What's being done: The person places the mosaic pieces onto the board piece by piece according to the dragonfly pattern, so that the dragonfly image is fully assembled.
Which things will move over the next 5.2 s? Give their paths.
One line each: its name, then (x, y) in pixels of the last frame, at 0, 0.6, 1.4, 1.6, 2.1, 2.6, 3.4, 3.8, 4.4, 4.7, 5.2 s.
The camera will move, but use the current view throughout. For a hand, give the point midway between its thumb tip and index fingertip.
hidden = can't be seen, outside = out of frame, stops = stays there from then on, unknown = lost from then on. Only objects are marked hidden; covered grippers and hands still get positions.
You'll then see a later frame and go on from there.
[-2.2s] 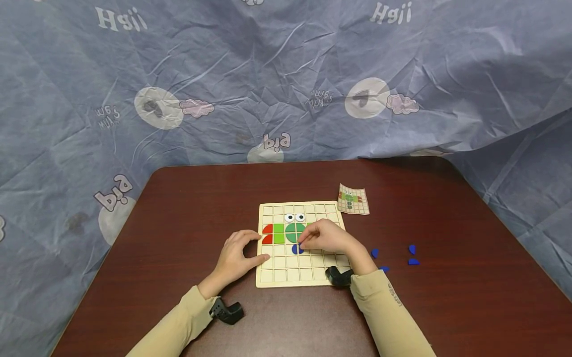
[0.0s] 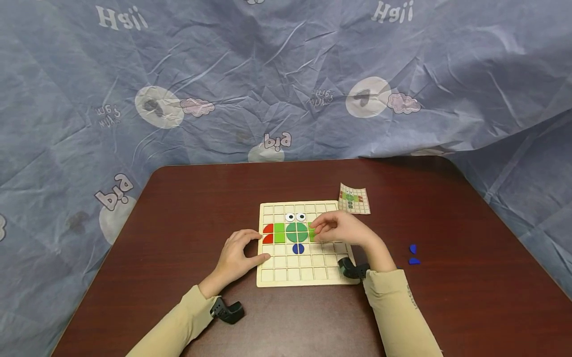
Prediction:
blue semicircle mosaic piece: (413, 249) (413, 249) (413, 249) (413, 249) (413, 249) (413, 249) (409, 241) (400, 228) (360, 214) (331, 232) (309, 254)
right hand: (320, 234) (359, 213) (411, 225) (416, 233) (419, 241) (419, 241) (414, 240) (404, 228) (364, 217) (339, 229) (314, 252)

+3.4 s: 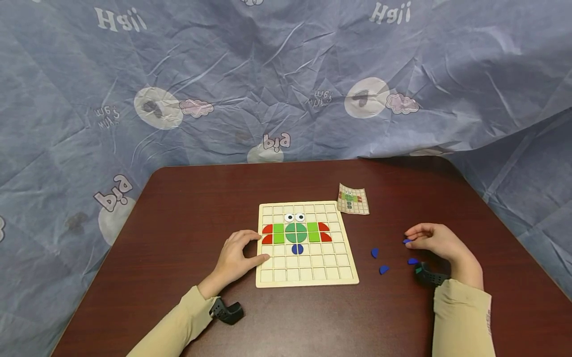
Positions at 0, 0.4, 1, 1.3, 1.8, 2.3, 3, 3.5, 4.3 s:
blue semicircle mosaic piece: (408, 241) (398, 228) (358, 214) (329, 232) (308, 254) (302, 263) stops
right hand: (413, 240) (403, 228) (363, 217) (337, 229) (313, 252) (306, 260) stops

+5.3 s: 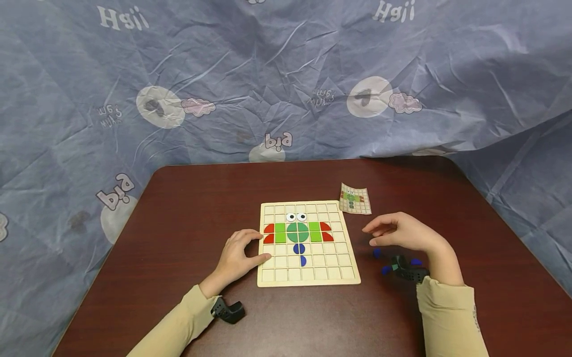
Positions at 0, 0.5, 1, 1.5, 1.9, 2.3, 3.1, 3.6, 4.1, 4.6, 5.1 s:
blue semicircle mosaic piece: (377, 254) (377, 254) (377, 254) (377, 254) (376, 253) (373, 248) (370, 243) (355, 223) (328, 226) (308, 240) (297, 257)
right hand: (374, 238) (384, 244) (385, 248) (386, 248) (385, 249) (379, 249) (376, 245) (357, 225) (334, 224) (314, 239) (305, 255)

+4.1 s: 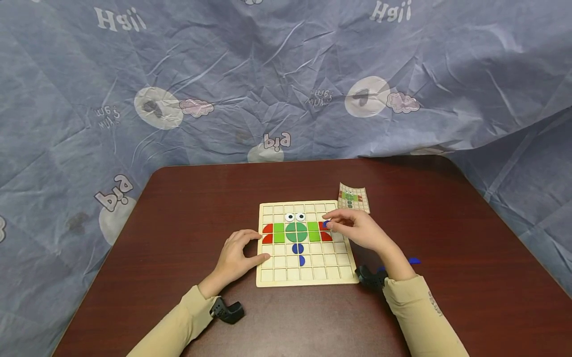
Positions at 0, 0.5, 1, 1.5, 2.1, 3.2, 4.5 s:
blue semicircle mosaic piece: (326, 225) (306, 240) (296, 257) stops
right hand: (332, 223) (313, 239) (303, 254) (301, 257) (301, 259) (307, 254) (394, 231)

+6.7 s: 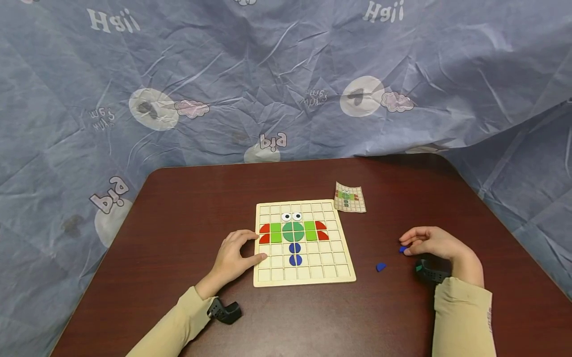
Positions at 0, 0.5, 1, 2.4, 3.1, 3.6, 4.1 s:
blue semicircle mosaic piece: (403, 249) (402, 248) (390, 234) (307, 260) (301, 271) stops
right hand: (411, 246) (407, 247) (393, 235) (312, 257) (306, 270) (306, 271) (313, 261)

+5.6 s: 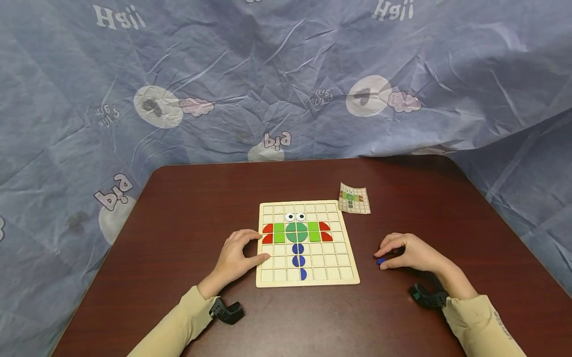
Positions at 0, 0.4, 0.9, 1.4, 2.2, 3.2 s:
blue semicircle mosaic piece: (381, 260) (381, 258) (370, 242) (347, 226) (304, 235) (293, 258)
right hand: (386, 263) (387, 261) (374, 246) (351, 228) (313, 236) (298, 254)

